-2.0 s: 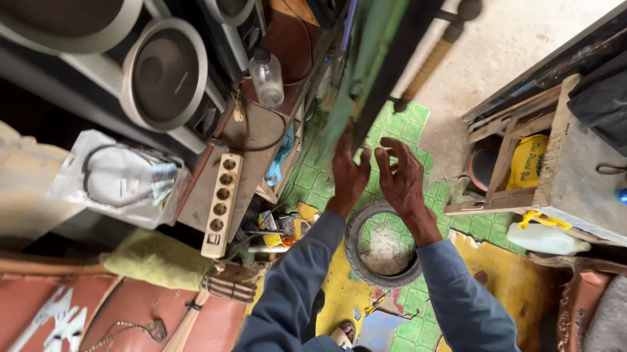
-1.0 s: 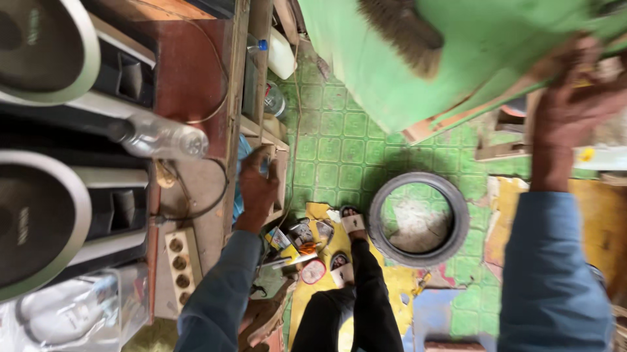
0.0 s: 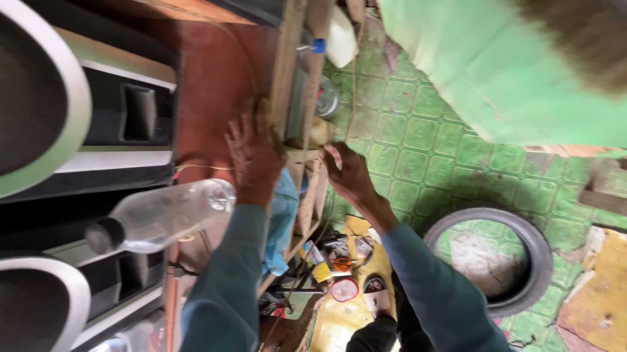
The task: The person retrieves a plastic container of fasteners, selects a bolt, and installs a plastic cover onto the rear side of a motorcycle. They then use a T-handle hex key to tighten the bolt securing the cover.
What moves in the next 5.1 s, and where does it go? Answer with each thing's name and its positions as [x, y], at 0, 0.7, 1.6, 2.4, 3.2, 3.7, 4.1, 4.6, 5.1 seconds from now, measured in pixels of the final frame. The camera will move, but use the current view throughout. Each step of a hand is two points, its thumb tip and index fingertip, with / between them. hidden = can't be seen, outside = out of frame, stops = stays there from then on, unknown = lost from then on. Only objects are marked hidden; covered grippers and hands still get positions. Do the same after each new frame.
clear plastic container of fasteners: hidden hidden [315, 84] [313, 81] [330, 86] [376, 101] [399, 105] [429, 153] outside
clear lid with green sticker: hidden hidden hidden [315, 77] [328, 83] [375, 99] [398, 103] [430, 152] outside
black plastic tray: hidden [297, 106] [312, 103] stops
left hand: [274, 130]/[260, 96] [286, 134]/[270, 100] [290, 138]/[275, 102] [293, 137]/[278, 102] [293, 136]/[277, 100] [290, 134]/[274, 100] [288, 134]/[273, 101] [288, 122]/[267, 86] [458, 221]/[450, 162]
right hand: [315, 143]/[319, 135] [289, 94]/[290, 99] [317, 110]/[330, 77] [301, 104]/[314, 90] [355, 81]/[367, 87] [413, 102]/[421, 106] [435, 107]/[444, 113] [487, 164]/[484, 173] outside

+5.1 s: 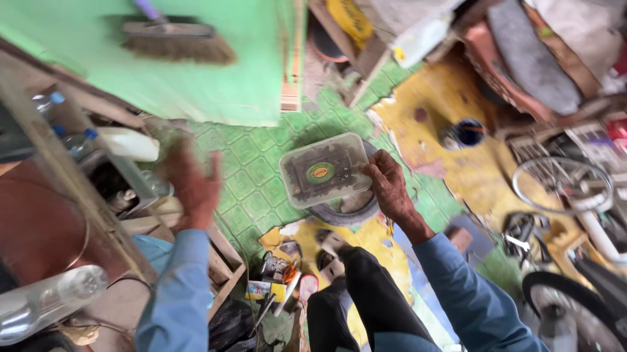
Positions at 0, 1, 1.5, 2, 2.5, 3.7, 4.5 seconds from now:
clear plastic container of fasteners: [325, 172] outside outside outside outside outside outside
clear lid with green sticker: [324, 170] outside outside outside outside outside outside
left hand: [220, 150]/[183, 130] outside outside outside outside outside outside
right hand: [364, 166]/[369, 169] outside outside outside outside outside outside

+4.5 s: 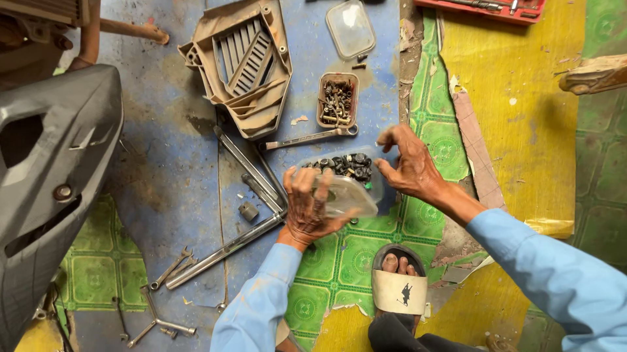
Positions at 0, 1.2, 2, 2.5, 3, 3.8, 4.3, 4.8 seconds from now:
clear plastic container of fasteners: [343, 176] [390, 139] [395, 136] [394, 136] [398, 142] stops
clear lid with green sticker: [338, 196] [315, 168] [326, 171] stops
left hand: [360, 213]/[329, 172] [362, 186]/[336, 143] [377, 169]/[369, 136] [375, 167]/[367, 137] [375, 169]/[371, 156] [385, 170]/[363, 136] [379, 154]/[367, 136] [379, 155]/[368, 137]
right hand: [381, 158]/[384, 142] [406, 147]/[398, 137] [413, 146]/[414, 148] [420, 132]/[417, 129] [411, 160]/[396, 146] [406, 158]/[404, 137] [420, 142]/[419, 119] [429, 140]/[426, 116]

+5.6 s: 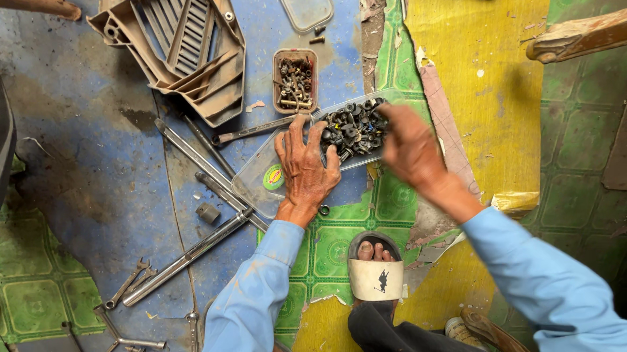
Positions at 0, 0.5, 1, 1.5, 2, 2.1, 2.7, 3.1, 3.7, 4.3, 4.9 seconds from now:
left hand: [332, 148]/[323, 122] [358, 157]/[344, 113] [351, 157]/[341, 113] [345, 156]/[341, 111] [345, 157]/[342, 112] [345, 157]/[342, 114] [345, 157]/[343, 113] [345, 156]/[343, 113] [346, 158]/[346, 121] [346, 158]/[344, 128] [354, 164]/[345, 124]
right hand: [392, 130]/[379, 104] [384, 146]/[366, 121] [374, 166]/[364, 150] [390, 158]/[368, 145] [392, 160]/[375, 152] [395, 150]/[373, 141] [406, 140]/[377, 124] [381, 157]/[377, 153] [376, 148]/[380, 141] [374, 154]/[372, 142] [384, 141]/[383, 138]

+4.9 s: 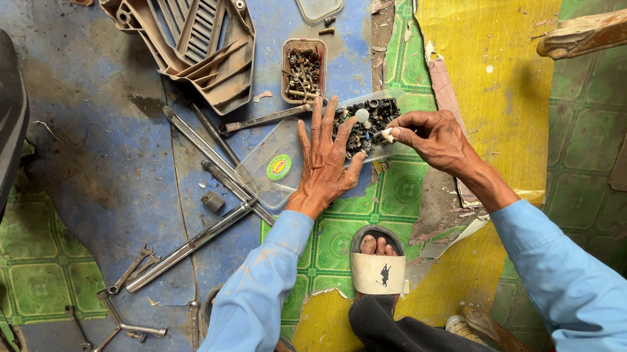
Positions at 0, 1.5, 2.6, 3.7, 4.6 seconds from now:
left hand: [362, 156]/[355, 116] [361, 154]/[365, 130] [353, 160]/[344, 134] [352, 158]/[346, 136] [334, 156]/[326, 125]
right hand: [393, 134]/[391, 132] [391, 134]/[370, 108] [375, 127]/[357, 111] [392, 124]/[391, 122] [380, 140]/[367, 120]

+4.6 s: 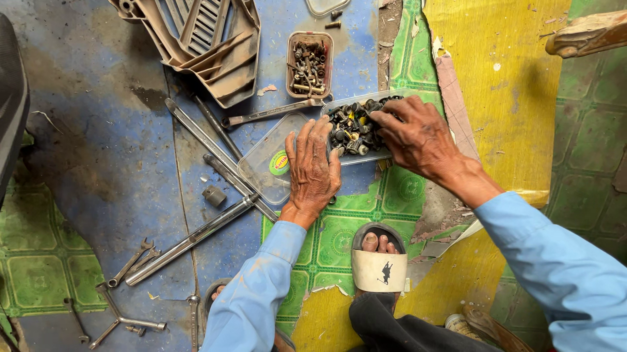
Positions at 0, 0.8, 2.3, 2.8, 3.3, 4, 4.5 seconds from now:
left hand: [338, 150]/[330, 118] [345, 148]/[324, 112] [355, 152]/[328, 106] [353, 154]/[326, 108] [356, 155]/[324, 107] [351, 153]/[328, 110] [343, 145]/[321, 109]
right hand: [385, 135]/[372, 114] [371, 142]/[360, 123] [353, 139]/[352, 129] [351, 138]/[349, 128] [366, 155]/[352, 137] [409, 126]/[406, 118] [411, 112]/[407, 95]

